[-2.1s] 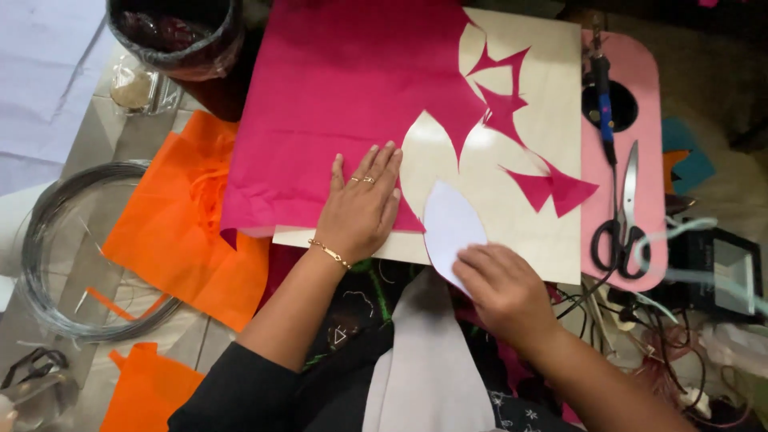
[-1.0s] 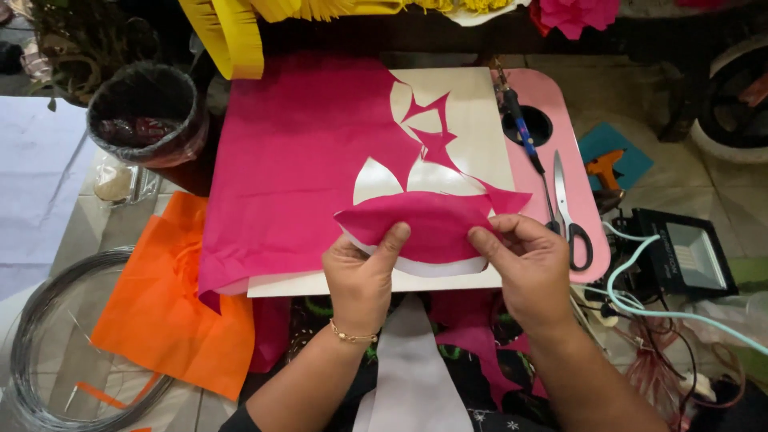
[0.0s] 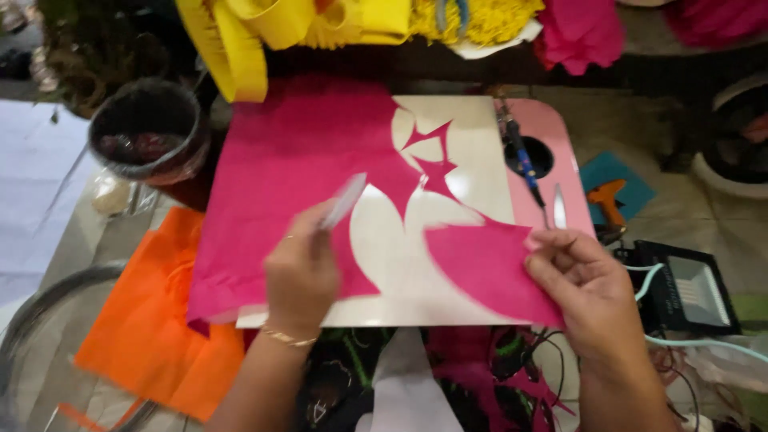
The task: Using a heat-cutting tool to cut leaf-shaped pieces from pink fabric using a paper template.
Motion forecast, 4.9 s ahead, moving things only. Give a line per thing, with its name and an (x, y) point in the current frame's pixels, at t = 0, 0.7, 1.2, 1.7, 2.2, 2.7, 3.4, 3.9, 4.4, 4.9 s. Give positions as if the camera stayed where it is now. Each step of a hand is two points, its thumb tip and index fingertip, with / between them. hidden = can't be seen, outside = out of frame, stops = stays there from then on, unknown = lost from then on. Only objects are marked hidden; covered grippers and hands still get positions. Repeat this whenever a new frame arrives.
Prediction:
white leaf-shaped paper template: (344, 202) (339, 252) (331, 287) (332, 217) (341, 192) (337, 193) (371, 205) (363, 216) stops
pink fabric leaf piece: (494, 269) outside hidden hidden hidden hidden hidden hidden hidden hidden
large pink fabric sheet: (300, 192) (300, 192) (309, 217) (296, 239) (289, 241) (285, 230) (284, 221) stops
left hand: (324, 228)/(329, 205) (321, 265)/(322, 250) (313, 303)/(318, 289) (312, 225)/(313, 225) (316, 193)/(323, 192) (315, 192)/(314, 190) (335, 198)/(346, 188) (353, 236)/(357, 201) (349, 236)/(355, 204) (362, 233)/(358, 193)
right hand: (529, 265)/(532, 240) outside (423, 235)/(405, 211) (417, 275)/(422, 240) (468, 352)/(448, 348) (441, 335)/(444, 278) (405, 222)/(413, 195) (392, 223)/(394, 201) (407, 256)/(404, 249) (407, 256)/(406, 253)

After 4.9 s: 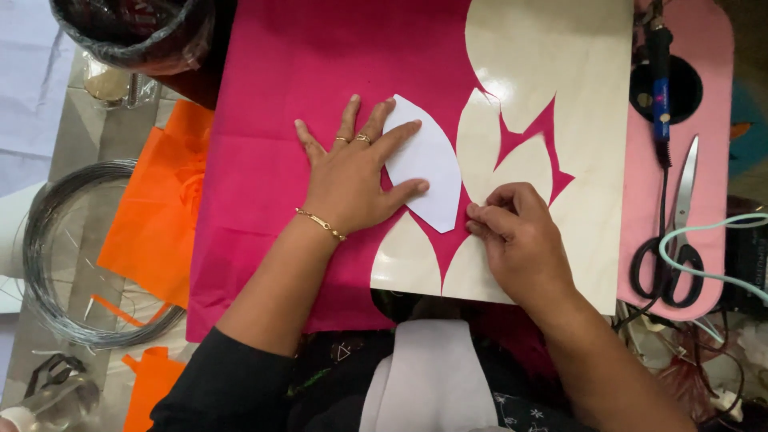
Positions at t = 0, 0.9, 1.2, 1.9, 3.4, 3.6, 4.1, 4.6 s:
blue and black heat-cutting iron: (659, 82) (659, 82) (659, 82) (659, 82) (635, 136) (584, 101) (512, 99) (498, 100)
left hand: (419, 185)/(419, 126) (427, 181)/(417, 118) (427, 182)/(417, 118) (421, 191)/(412, 124) (420, 192)/(408, 122) (422, 194)/(404, 120) (421, 201)/(401, 118) (422, 200)/(401, 116)
right hand: (472, 221)/(471, 215) (476, 221)/(472, 211) (474, 222)/(470, 210) (734, 71)/(725, 62) (649, 148)/(633, 122) (588, 113)/(577, 89) (464, 104)/(485, 87) (451, 102)/(468, 86)

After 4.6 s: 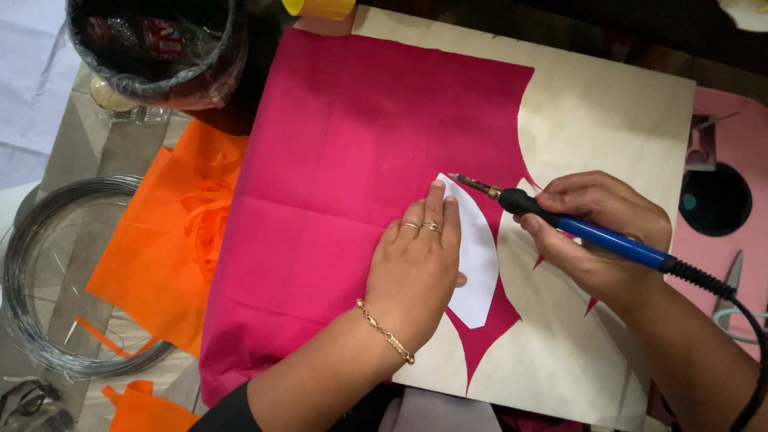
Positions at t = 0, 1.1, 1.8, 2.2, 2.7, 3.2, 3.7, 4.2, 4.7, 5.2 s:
white leaf-shaped paper template: (473, 252) (472, 251) (471, 250) (467, 252) (477, 291) (479, 299) stops
large pink fabric sheet: (360, 202) (360, 202) (360, 202) (360, 202) (365, 227) (369, 233) stops
blue and black heat-cutting iron: (574, 226) (570, 224) (575, 236) (635, 272) (640, 325) (594, 312) (580, 296) (589, 303) (606, 322) (607, 325)
left hand: (457, 283)/(450, 200) (457, 283)/(450, 200) (455, 282)/(451, 200) (453, 277)/(451, 204) (467, 314)/(469, 243) (467, 324)/(466, 247) (469, 324)/(469, 248) (467, 319)/(472, 244) (473, 330)/(470, 243) (469, 331)/(470, 250)
right hand: (518, 215)/(541, 205) (515, 215)/(532, 201) (527, 228)/(544, 217) (593, 258)/(626, 251) (604, 311)/(628, 308) (557, 302)/(574, 291) (549, 291)/(561, 271) (550, 298)/(567, 289) (567, 318)/(585, 309) (571, 318)/(587, 309)

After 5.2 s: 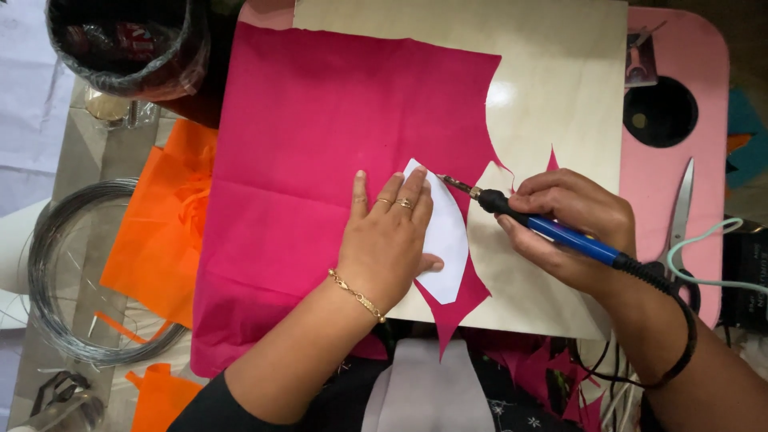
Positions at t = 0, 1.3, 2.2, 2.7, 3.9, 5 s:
blue and black heat-cutting iron: (538, 224) (538, 266) (536, 290) (538, 311) (531, 334) (528, 357)
left hand: (436, 267)/(425, 188) (438, 263)/(439, 194) (435, 264)/(441, 201) (447, 278)/(444, 207) (450, 294)/(452, 217) (449, 295)/(453, 219)
right hand: (499, 219)/(510, 207) (507, 251)/(519, 245) (501, 269)/(514, 260) (508, 289)/(519, 283) (503, 307)/(517, 303) (497, 328)/(510, 329)

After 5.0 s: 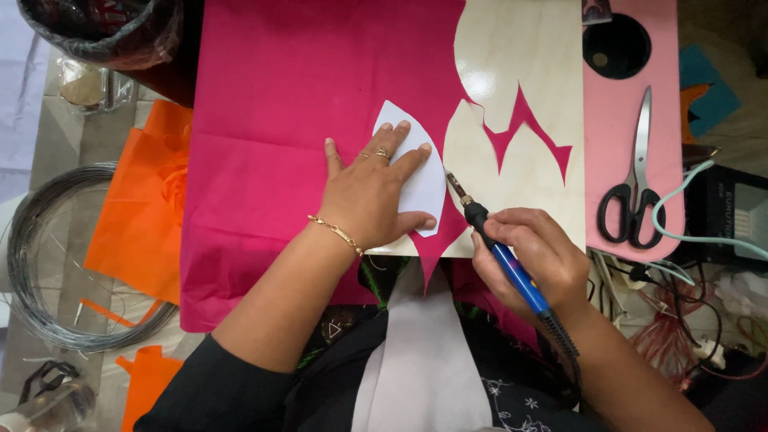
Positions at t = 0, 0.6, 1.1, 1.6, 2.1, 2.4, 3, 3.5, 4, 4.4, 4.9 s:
blue and black heat-cutting iron: (503, 253) (533, 261) (529, 259) (511, 273) (500, 267) (495, 269) (482, 271) (474, 282) (470, 293) (467, 299) (464, 310)
right hand: (474, 232)/(485, 229) (506, 234)/(520, 234) (501, 234)/(514, 236) (486, 249)/(499, 254) (477, 242)/(492, 247) (471, 243)/(489, 248) (461, 247)/(477, 252) (451, 257)/(469, 263) (450, 266)/(467, 272) (446, 273)/(460, 277) (443, 285)/(458, 284)

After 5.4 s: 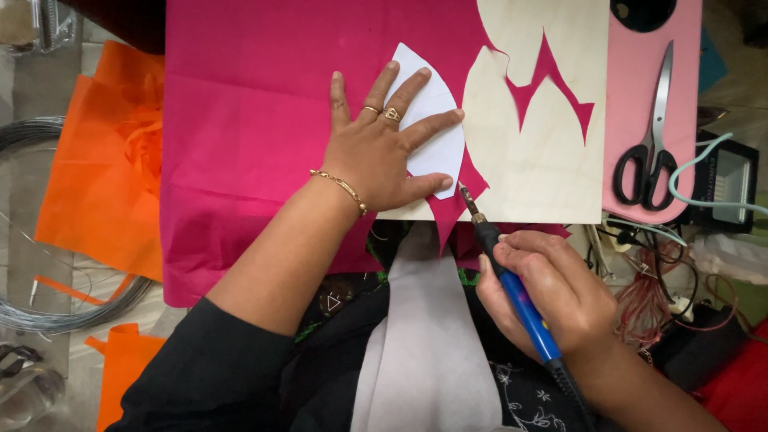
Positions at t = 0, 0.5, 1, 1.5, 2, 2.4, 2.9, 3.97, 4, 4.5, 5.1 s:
large pink fabric sheet: (304, 110) (304, 110) (304, 110) (304, 110) (304, 110) (308, 105) (313, 93) (318, 82) (318, 82) (313, 87) (313, 87)
blue and black heat-cutting iron: (510, 283) (509, 293) (510, 302) (509, 306) (586, 172) (555, 148) (582, 114) outside outside outside (545, 10)
left hand: (452, 181)/(457, 115) (453, 183)/(456, 116) (452, 183)/(458, 117) (453, 182)/(458, 116) (456, 179)/(456, 113) (457, 181)/(456, 112) (453, 183)/(446, 106) (452, 183)/(446, 104) (453, 183)/(446, 103) (431, 147)/(419, 72) (431, 150)/(407, 57)
right hand: (481, 254)/(501, 256) (479, 266)/(499, 265) (480, 274)/(500, 271) (479, 278)/(497, 273) (506, 176)/(566, 160) (471, 173)/(542, 135) (496, 131)/(571, 100) (449, 43)/outside (449, 44)/outside outside (488, 29)/(506, 13)

